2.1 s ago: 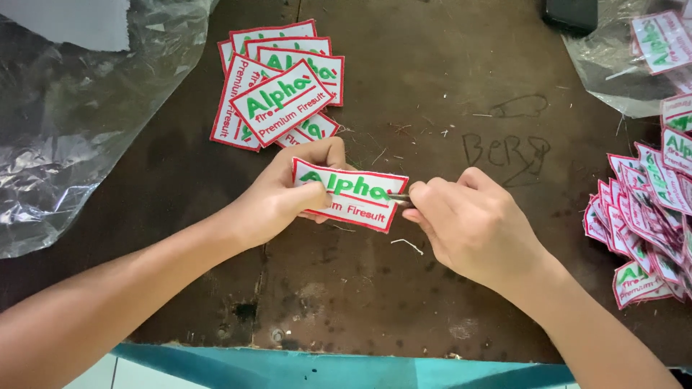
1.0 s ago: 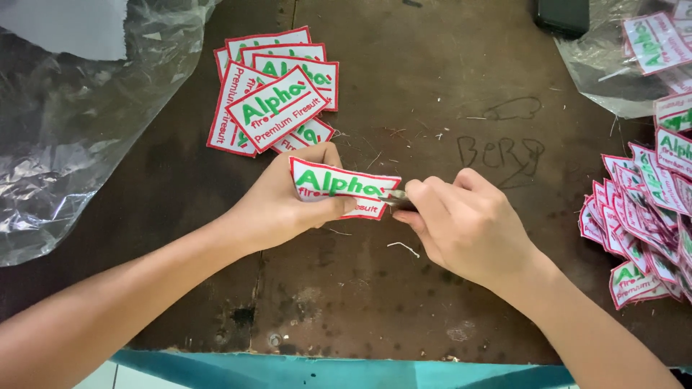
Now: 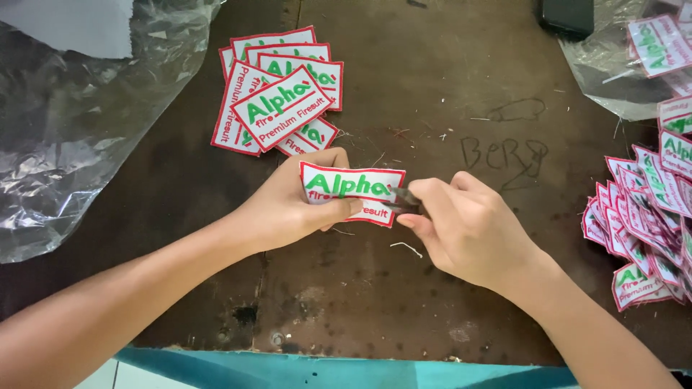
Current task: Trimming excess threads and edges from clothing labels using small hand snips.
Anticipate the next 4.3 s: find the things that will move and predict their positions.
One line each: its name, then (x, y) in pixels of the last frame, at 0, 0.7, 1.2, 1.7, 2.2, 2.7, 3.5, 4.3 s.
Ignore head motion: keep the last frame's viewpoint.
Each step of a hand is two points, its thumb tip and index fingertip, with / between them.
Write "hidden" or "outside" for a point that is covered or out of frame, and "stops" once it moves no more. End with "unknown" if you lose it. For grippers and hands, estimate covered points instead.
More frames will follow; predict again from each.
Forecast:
white Alpha clothing label with red border: (350, 192) (349, 189) (349, 188) (348, 185) (348, 185) (348, 185) (386, 156) (387, 153)
small metal thread snips with yellow handle: (407, 201) (415, 192) (415, 191) (432, 188) (410, 192) (409, 191) (467, 177) (396, 192)
left hand: (361, 208)/(332, 199) (362, 205)/(360, 181) (360, 204)/(358, 184) (356, 202)/(361, 176) (358, 200)/(364, 175) (356, 200)/(363, 175) (360, 178)/(371, 166) (368, 191)/(380, 170)
right hand: (406, 216)/(420, 202) (408, 204)/(429, 194) (410, 200)/(433, 194) (421, 201)/(438, 182) (407, 202)/(423, 196) (408, 196)/(426, 203) (434, 167)/(434, 176) (384, 206)/(407, 191)

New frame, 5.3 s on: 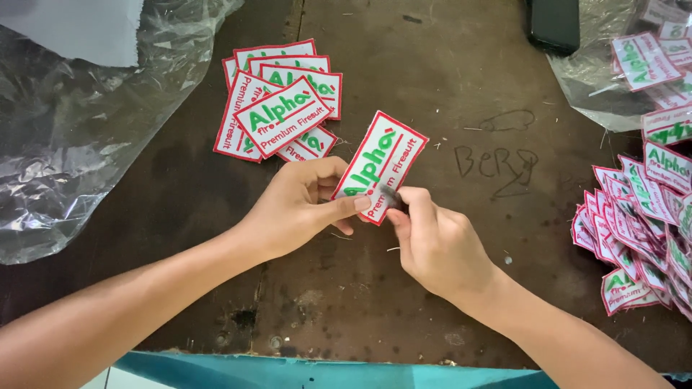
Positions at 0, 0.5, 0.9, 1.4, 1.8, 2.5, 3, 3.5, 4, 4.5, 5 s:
white Alpha clothing label with red border: (379, 168) (379, 170) (377, 178) (375, 187) (376, 184) (374, 183) (375, 185) (375, 185) (378, 174) (379, 177) (381, 181)
small metal thread snips with yellow handle: (396, 201) (389, 204) (420, 191) (401, 204) (395, 203) (389, 202) (388, 202) (387, 202) (393, 199) (391, 203) (383, 207)
left hand: (368, 202)/(373, 191) (371, 207)/(376, 192) (360, 201)/(375, 175) (351, 198)/(362, 184) (352, 193)/(366, 181) (357, 195)/(367, 182) (362, 199)/(374, 185) (361, 198)/(374, 186) (361, 195)/(368, 180) (366, 201)/(370, 186) (368, 205)/(375, 192)
right hand: (394, 215)/(401, 199) (387, 215)/(398, 207) (404, 201)/(423, 186) (388, 212)/(402, 197) (385, 217)/(403, 201) (383, 215)/(398, 198) (386, 216)/(394, 207) (388, 216)/(395, 210) (383, 214)/(400, 200) (383, 212)/(398, 195) (383, 220)/(391, 207)

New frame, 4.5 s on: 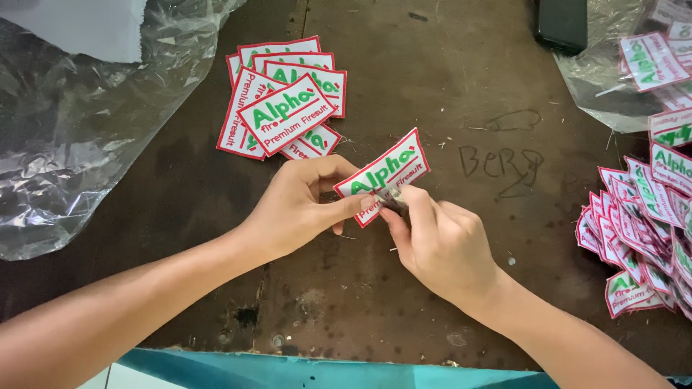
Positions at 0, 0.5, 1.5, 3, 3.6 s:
white Alpha clothing label with red border: (384, 176) (385, 180) (387, 175) (371, 189) (376, 191)
small metal thread snips with yellow handle: (395, 202) (387, 206) (449, 175) (491, 185) (456, 191)
left hand: (370, 200)/(374, 184) (372, 204)/(379, 191) (358, 185)/(369, 177) (368, 203)/(374, 181) (354, 180)/(333, 198)
right hand: (387, 211)/(403, 195) (387, 219)/(395, 206) (434, 190)/(444, 174) (452, 164)/(470, 148) (413, 187)/(423, 184)

